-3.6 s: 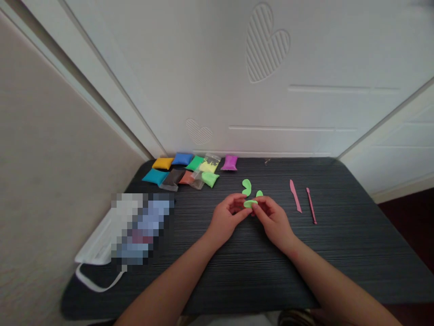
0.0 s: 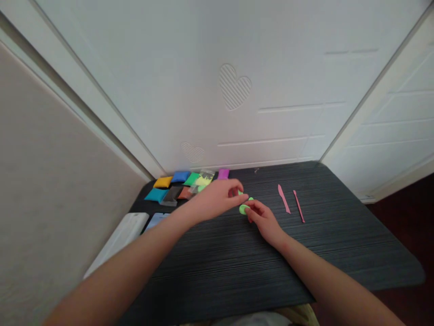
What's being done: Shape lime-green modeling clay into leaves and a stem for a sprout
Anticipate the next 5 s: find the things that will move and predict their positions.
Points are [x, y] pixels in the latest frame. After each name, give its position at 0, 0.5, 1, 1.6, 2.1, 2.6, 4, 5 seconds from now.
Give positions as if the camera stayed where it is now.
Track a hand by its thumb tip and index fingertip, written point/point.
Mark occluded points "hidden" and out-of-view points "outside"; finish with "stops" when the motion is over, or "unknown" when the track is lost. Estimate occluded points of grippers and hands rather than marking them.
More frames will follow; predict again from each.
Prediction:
left hand: [248, 198]/[245, 196] [244, 212]/[244, 214] [240, 210]/[242, 212] [239, 208]/[241, 207] [240, 208]/[242, 209] [245, 207]/[247, 209] [238, 205]/[242, 215] [238, 204]/[242, 206]

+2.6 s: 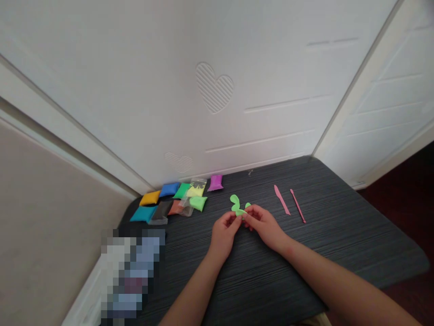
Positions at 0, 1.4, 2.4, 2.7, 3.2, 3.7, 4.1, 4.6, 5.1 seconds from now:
left hand: [242, 217]/[245, 218] [235, 216]/[241, 226] [235, 215]/[239, 216] [236, 215]/[240, 215] [236, 215]/[243, 216] [239, 216]/[246, 216] [242, 218]/[246, 214] [242, 218]/[248, 215] [237, 216]/[243, 213]

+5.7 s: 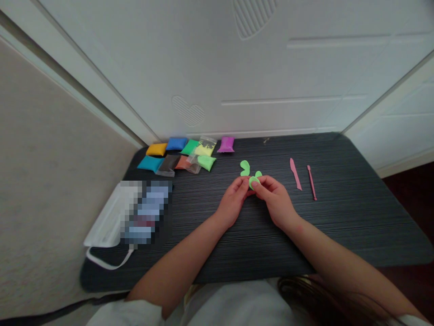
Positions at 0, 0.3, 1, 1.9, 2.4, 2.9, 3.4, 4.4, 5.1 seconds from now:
flat oval piece of lime-green clay: [254, 182] [253, 183] [251, 178] [251, 180] [253, 180] [254, 184] [253, 189] stops
left hand: [248, 180]/[255, 182] [247, 179]/[253, 181] [249, 183]/[248, 180] [251, 185]/[252, 186] [247, 184]/[246, 175] [251, 189]/[250, 179] stops
right hand: [254, 183]/[252, 185] [253, 184]/[252, 185] [256, 183]/[256, 178] [255, 188]/[253, 176] [256, 188]/[257, 176] [255, 193]/[251, 177] [251, 197]/[246, 184] stops

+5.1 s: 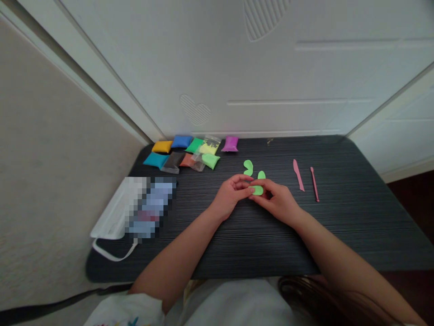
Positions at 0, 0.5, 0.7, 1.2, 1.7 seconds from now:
flat oval piece of lime-green clay: [256, 190] [255, 188] [253, 187] [252, 186] [252, 182]
right hand: [253, 197]/[251, 186] [254, 196]/[252, 185] [255, 195]/[252, 183] [257, 194]/[252, 183] [258, 187]/[255, 180]

